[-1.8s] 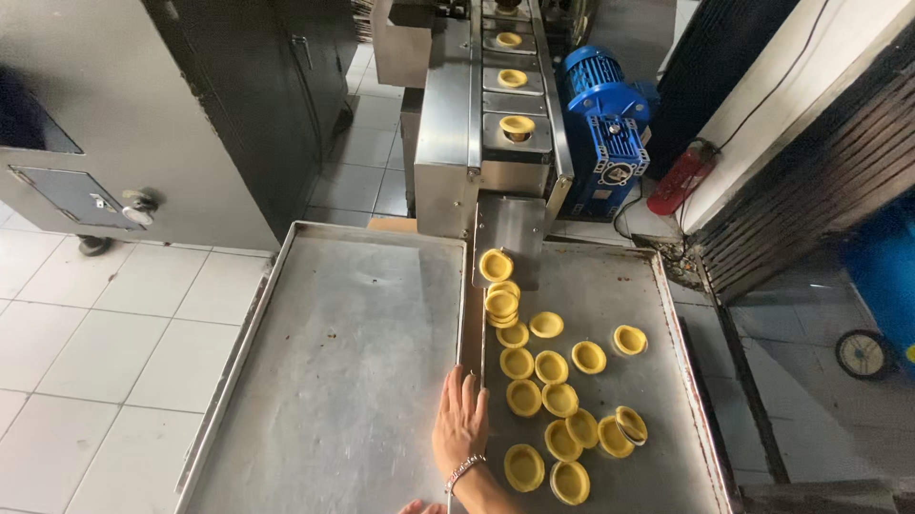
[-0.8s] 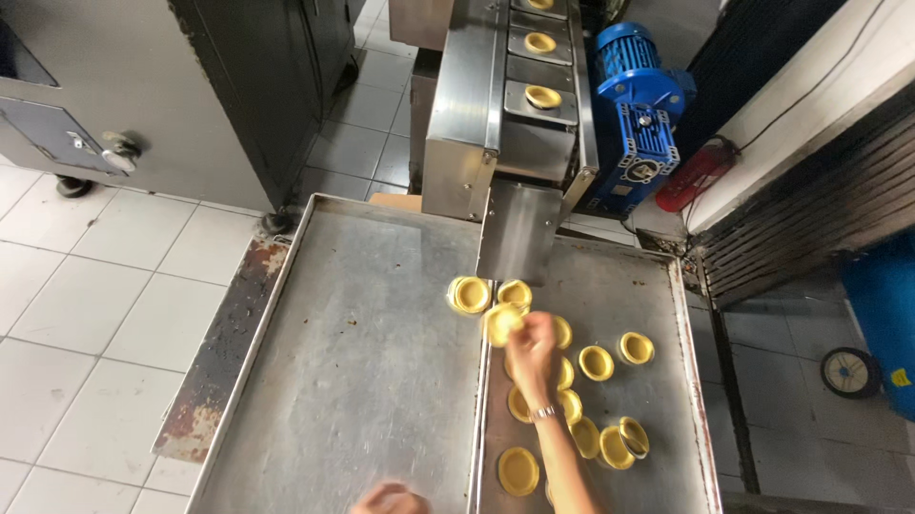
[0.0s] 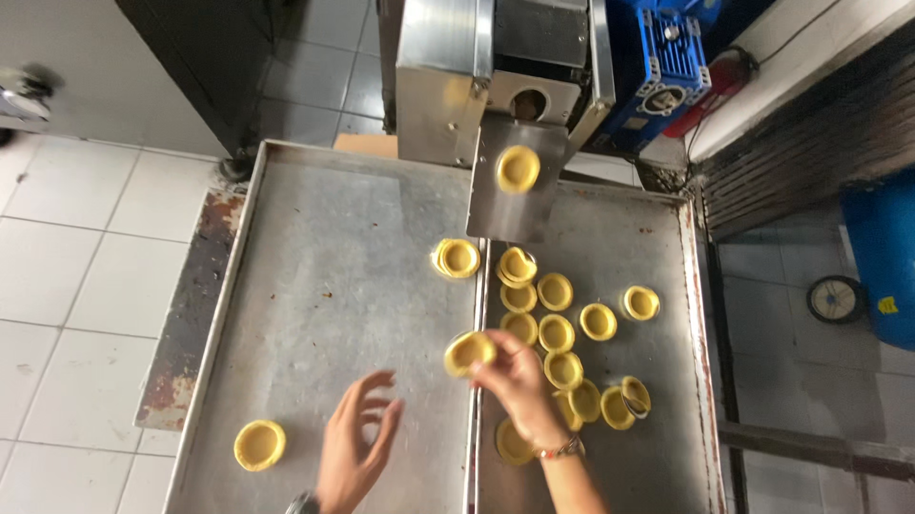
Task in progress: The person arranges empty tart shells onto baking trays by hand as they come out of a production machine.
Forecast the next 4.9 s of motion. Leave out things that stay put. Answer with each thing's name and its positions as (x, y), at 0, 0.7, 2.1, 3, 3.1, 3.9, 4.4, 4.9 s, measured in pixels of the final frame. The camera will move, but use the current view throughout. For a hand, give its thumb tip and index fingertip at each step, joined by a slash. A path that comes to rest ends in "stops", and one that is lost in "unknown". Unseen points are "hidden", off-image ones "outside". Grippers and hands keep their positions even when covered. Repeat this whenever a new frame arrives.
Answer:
yellow tart shell: (457, 257) (457, 257) (456, 299) (428, 286) (428, 286) (428, 286) (381, 258) (326, 337)
yellow tart shell: hidden hidden (353, 266) (353, 266) (353, 266) (414, 215) (435, 192) (435, 192)
yellow tart shell: hidden hidden hidden (381, 451) (380, 450) (445, 214) (462, 192) (462, 192)
left hand: (397, 404)/(395, 379) (391, 401)/(403, 374) (448, 302)/(444, 284) (403, 513)/(399, 469) (388, 491)/(392, 451) (444, 238)/(441, 216) (398, 293)/(389, 264) (340, 383)/(341, 357)
right hand: (470, 368)/(476, 338) (440, 379)/(435, 371) (516, 429)/(540, 414) (500, 448)/(502, 439) (460, 465)/(456, 444) (531, 334)/(537, 309) (527, 364)/(540, 352) (518, 327)/(532, 311)

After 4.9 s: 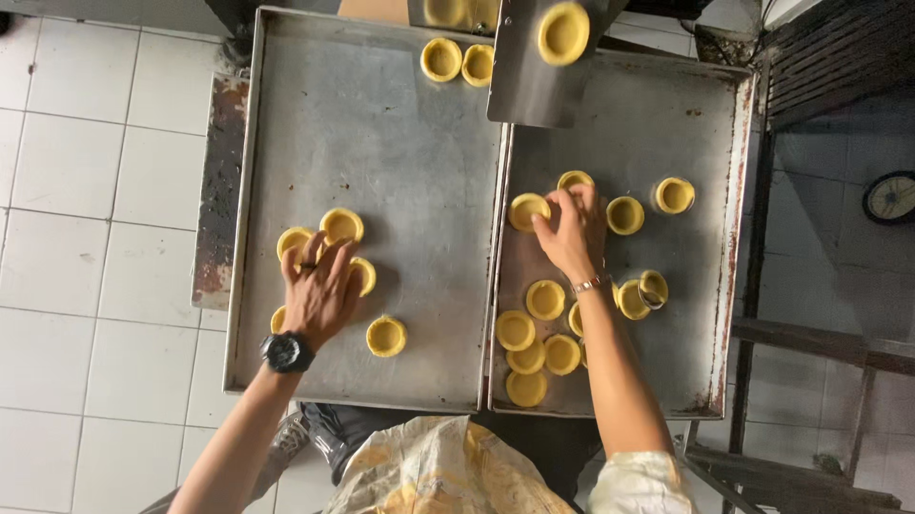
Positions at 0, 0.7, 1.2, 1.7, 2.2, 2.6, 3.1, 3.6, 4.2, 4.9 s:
yellow tart shell: (340, 226) (402, 58) hidden hidden hidden hidden hidden hidden hidden (405, 52)
yellow tart shell: (296, 246) (361, 63) hidden hidden hidden hidden hidden hidden hidden (366, 47)
left hand: (357, 269)/(356, 245) (419, 95)/(394, 50) (394, 342)/(387, 315) (405, 388)/(417, 375) (397, 371)/(385, 340) (359, 335)/(362, 314) (395, 328)/(402, 313) (370, 345)/(381, 328) (379, 254)/(384, 239) (401, 205)/(397, 183)
right hand: (535, 218)/(550, 202) (600, 192)/(611, 192) (517, 232)/(524, 219) (548, 205)/(560, 203) (572, 247)/(594, 228) (584, 239)/(596, 227) (407, 363)/(405, 322) (436, 333)/(425, 317) (547, 199)/(568, 183) (563, 220)/(579, 218)

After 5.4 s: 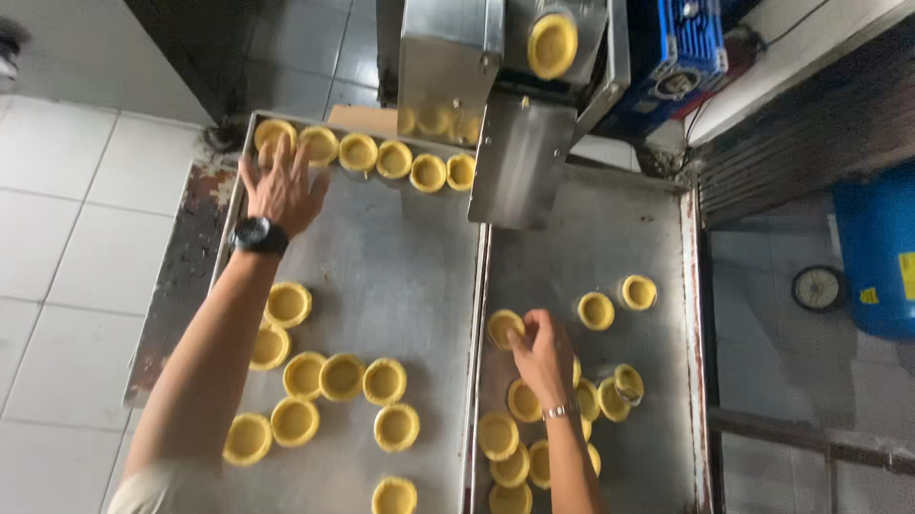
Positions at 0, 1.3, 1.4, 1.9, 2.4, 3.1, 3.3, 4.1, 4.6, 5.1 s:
yellow tart shell: (342, 376) (430, 201) stops
yellow tart shell: (383, 381) (462, 203) stops
yellow tart shell: hidden (304, 251) (312, 232) (355, 187) stops
yellow tart shell: hidden (355, 252) (361, 234) (395, 189) stops
yellow tart shell: hidden hidden hidden (269, 340) (274, 350) (264, 228) (278, 175) stops
yellow tart shell: (396, 427) (396, 427) (396, 427) (396, 427) (336, 314) (306, 231) (314, 182) stops
yellow tart shell: hidden hidden hidden hidden hidden (275, 350) (275, 350) (233, 335) (254, 327) (351, 228)
yellow tart shell: hidden hidden hidden hidden hidden (303, 384) (303, 384) (287, 341) (300, 341) (391, 226)
yellow tart shell: (393, 497) (393, 497) (393, 497) (393, 497) (393, 497) (393, 497) (393, 497) (391, 487) (399, 348) (463, 235)
yellow tart shell: hidden hidden hidden hidden hidden hidden hidden (343, 423) (360, 377) (423, 236)
left hand: (326, 177)/(311, 138) (365, 298)/(351, 267) (373, 278)/(359, 250) (396, 285)/(396, 270) (354, 369)/(356, 322) (317, 259)/(302, 229) (332, 214)/(322, 181) (283, 378)/(270, 346) (301, 374)/(289, 339) (409, 257)/(391, 223)
right hand: (511, 328)/(527, 318) (408, 226)/(439, 198) (412, 223)/(443, 198) (520, 270)/(538, 266) (495, 314)/(505, 297) (517, 283)/(540, 270) (514, 299)/(533, 287) outside/(378, 510) (352, 413)/(366, 366) (523, 311)/(551, 302)

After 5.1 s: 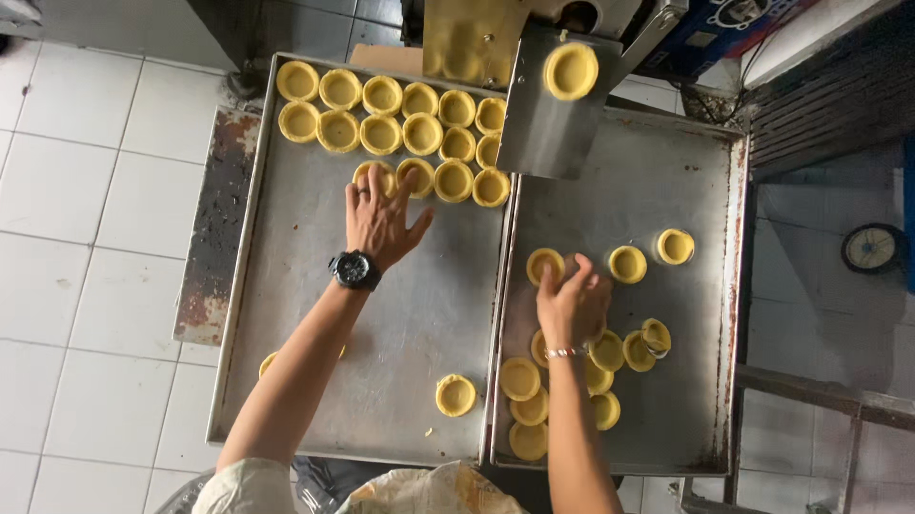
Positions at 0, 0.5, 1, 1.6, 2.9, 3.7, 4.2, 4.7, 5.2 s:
yellow tart shell: (373, 178) (363, 186) (358, 191) (362, 188) (359, 187) (363, 173) (383, 177) (405, 181) (405, 181)
yellow tart shell: (415, 177) (414, 191) (411, 201) (404, 197) (402, 182) (408, 182) (412, 182) (445, 189) (445, 189)
left hand: (432, 209)/(414, 173) (431, 188)/(413, 167) (437, 174)/(428, 134) (423, 218)/(426, 196) (345, 245)/(326, 207) (346, 177)/(328, 140) (326, 175)/(298, 119) (355, 161)/(340, 131) (317, 231)/(305, 210)
right hand: (548, 267)/(578, 258) (543, 275)/(577, 258) (538, 265)/(549, 262) (552, 305)/(558, 297) (348, 220)/(360, 190) (354, 174)/(360, 139) (347, 168)/(344, 132) (547, 216)/(561, 209) (539, 267)/(550, 259)

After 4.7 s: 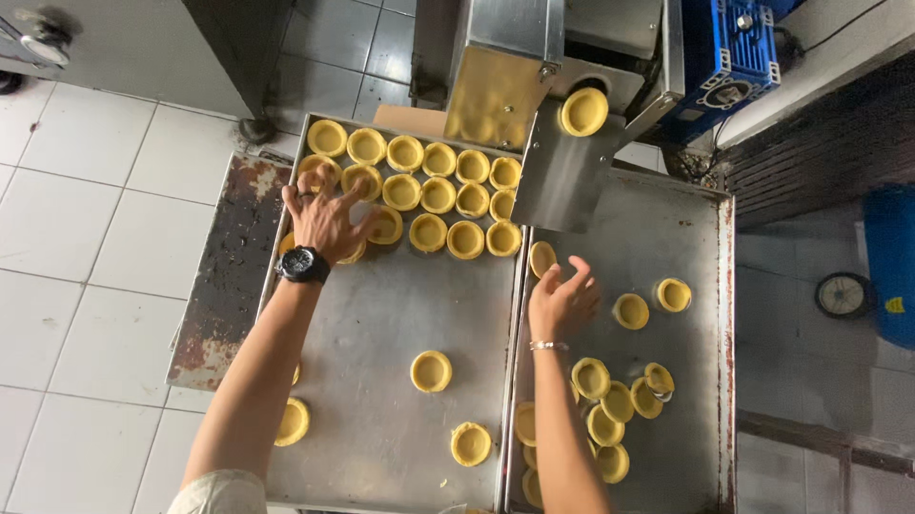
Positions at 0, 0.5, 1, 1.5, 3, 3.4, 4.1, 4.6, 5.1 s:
yellow tart shell: hidden (299, 249) (309, 214) stops
yellow tart shell: (349, 248) (341, 242) (348, 219) stops
yellow tart shell: hidden hidden hidden hidden (361, 368) (392, 275) (389, 262) stops
yellow tart shell: hidden hidden hidden hidden (422, 388) (437, 277) (430, 267) stops
yellow tart shell: (430, 371) (430, 371) (430, 371) (407, 357) (468, 264) stops
yellow tart shell: hidden (540, 319) (500, 280) stops
yellow tart shell: hidden hidden hidden hidden (574, 357) (474, 411) (388, 369) (372, 355) (305, 272)
yellow tart shell: hidden hidden hidden hidden (519, 303) (519, 303) (489, 346) (407, 378) (350, 264)
yellow tart shell: hidden hidden hidden hidden hidden hidden hidden (575, 375) (413, 427)
left hand: (380, 212)/(366, 184) (343, 279)/(333, 258) (361, 258)/(350, 218) (419, 421)/(425, 374) (406, 433)/(399, 387) (442, 313)/(435, 280) (401, 415)/(395, 372) (387, 414)/(393, 378) (364, 306)/(348, 265)
right hand: (558, 268)/(572, 262) (554, 316)/(563, 309) (393, 265)/(397, 229) (566, 333)/(575, 332) (582, 370)/(597, 351) (481, 401)/(473, 395) (500, 341)/(508, 335) (560, 366)/(577, 348) (564, 359)/(580, 342)

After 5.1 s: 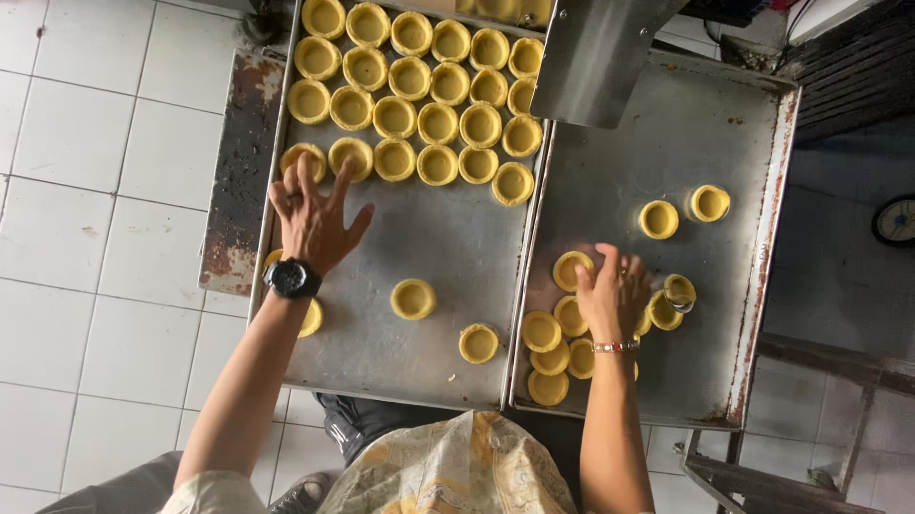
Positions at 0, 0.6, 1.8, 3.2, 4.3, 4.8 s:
yellow tart shell: (412, 298) (412, 298) (398, 320) (480, 215) hidden (470, 211)
yellow tart shell: (478, 343) (478, 343) (478, 343) (512, 221) stops
yellow tart shell: hidden hidden hidden (584, 206) (518, 264) (471, 294)
left hand: (369, 205)/(349, 161) (270, 218)/(270, 230) (401, 348)/(409, 328) (528, 246)/(512, 222) (498, 202)/(515, 176) (428, 353)/(431, 331)
right hand: (580, 267)/(599, 250) (518, 250)/(539, 240) (563, 268)/(575, 254) (587, 234)/(594, 231) (541, 277)/(563, 244) (582, 318)/(596, 315)

